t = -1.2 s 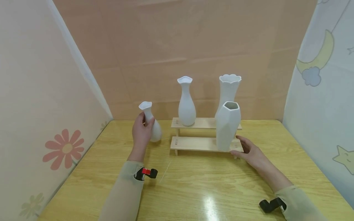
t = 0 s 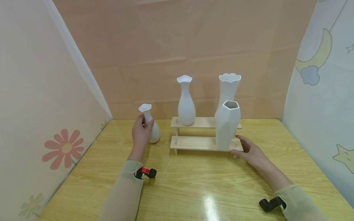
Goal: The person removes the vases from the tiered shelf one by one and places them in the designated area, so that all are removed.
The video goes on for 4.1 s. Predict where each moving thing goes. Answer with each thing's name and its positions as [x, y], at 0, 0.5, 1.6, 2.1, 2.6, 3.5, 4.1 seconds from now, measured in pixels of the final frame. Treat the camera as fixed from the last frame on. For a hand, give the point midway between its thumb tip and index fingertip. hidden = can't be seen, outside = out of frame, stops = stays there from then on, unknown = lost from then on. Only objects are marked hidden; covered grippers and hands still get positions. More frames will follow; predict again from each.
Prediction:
left hand: [151, 117] [151, 117] [208, 110] [229, 115] [233, 117] stops

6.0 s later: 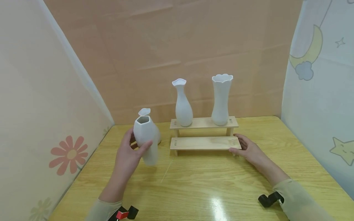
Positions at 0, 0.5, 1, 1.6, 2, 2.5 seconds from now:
white faceted vase: [147, 141] [132, 140] [129, 135] [133, 129] stops
left hand: [147, 135] [131, 134] [128, 130] [131, 124] stops

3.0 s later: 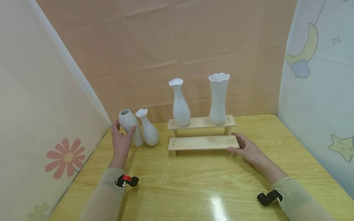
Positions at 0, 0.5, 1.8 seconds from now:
left hand: [126, 123] [127, 119] [167, 100]

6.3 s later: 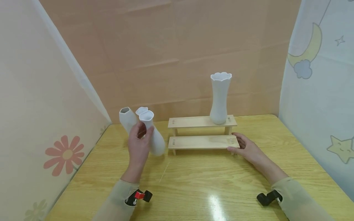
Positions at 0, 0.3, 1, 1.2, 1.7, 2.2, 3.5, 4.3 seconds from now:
white narrow-necked vase: [153, 135] [152, 136] [149, 138] [148, 137] [147, 139] [147, 139] [143, 138] [143, 138]
left hand: [151, 125] [150, 127] [146, 128] [145, 128] [144, 130] [144, 130] [132, 122] [163, 101]

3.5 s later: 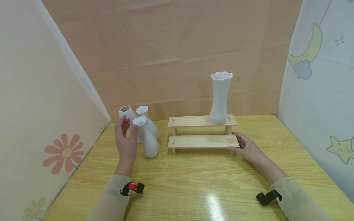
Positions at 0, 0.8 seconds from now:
left hand: [132, 121] [163, 100]

